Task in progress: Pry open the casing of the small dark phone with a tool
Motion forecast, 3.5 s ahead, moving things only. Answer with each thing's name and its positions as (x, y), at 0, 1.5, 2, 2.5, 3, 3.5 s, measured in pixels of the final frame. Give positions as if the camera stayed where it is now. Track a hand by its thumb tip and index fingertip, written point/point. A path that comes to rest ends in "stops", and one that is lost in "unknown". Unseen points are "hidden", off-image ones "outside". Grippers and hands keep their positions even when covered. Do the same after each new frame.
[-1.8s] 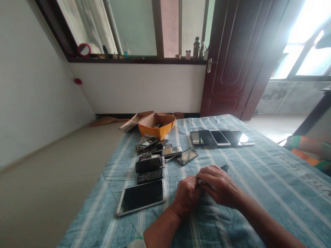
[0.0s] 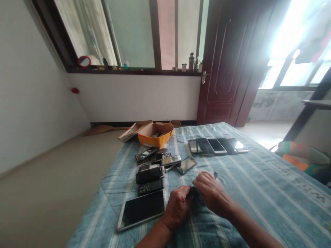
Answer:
left hand: (193, 193)/(194, 199) (191, 197)/(191, 202) (187, 199)/(194, 200) (192, 197)/(192, 203) (190, 198)/(193, 203) (188, 199)/(194, 203)
right hand: (199, 186)/(194, 191) (193, 195)/(187, 193) (206, 182)/(200, 183) (193, 195)/(187, 197) (202, 191)/(193, 191) (203, 188)/(195, 188)

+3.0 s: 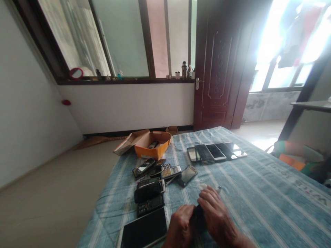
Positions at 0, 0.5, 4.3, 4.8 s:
dark smartphone: (202, 208) (202, 208) (202, 203) (206, 198)
right hand: (206, 205)/(197, 206) (208, 202)/(199, 203) (211, 194)/(203, 192) (194, 204)/(189, 207)

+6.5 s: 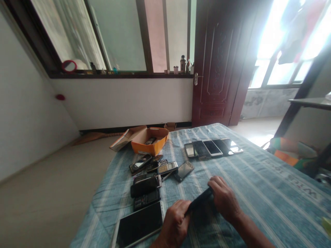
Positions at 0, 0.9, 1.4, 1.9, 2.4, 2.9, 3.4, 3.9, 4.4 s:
right hand: (214, 188)/(208, 192) (217, 187)/(210, 190) (220, 187)/(211, 185) (210, 192)/(204, 197) (221, 185)/(211, 185) (194, 211)/(185, 205) (205, 195)/(200, 202) (198, 203)/(196, 214) (210, 193)/(207, 201)

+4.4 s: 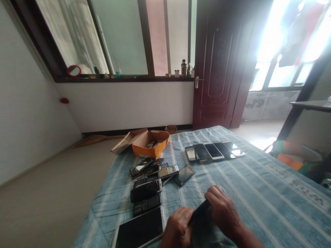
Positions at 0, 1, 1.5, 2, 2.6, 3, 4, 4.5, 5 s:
right hand: (212, 198)/(209, 207) (210, 198)/(206, 207) (223, 189)/(215, 191) (197, 212)/(192, 217) (205, 204)/(202, 214) (217, 198)/(212, 205) (207, 203)/(203, 211) (200, 206)/(196, 212) (212, 200)/(207, 206)

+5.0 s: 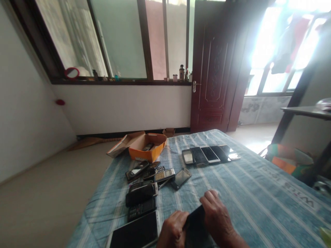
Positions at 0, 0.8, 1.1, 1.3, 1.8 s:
dark smartphone: (196, 216) (200, 211) (198, 211) (199, 210) (200, 207)
right hand: (208, 204)/(203, 210) (193, 214)/(186, 214) (210, 200)/(205, 207) (214, 198)/(209, 203) (215, 198)/(210, 199)

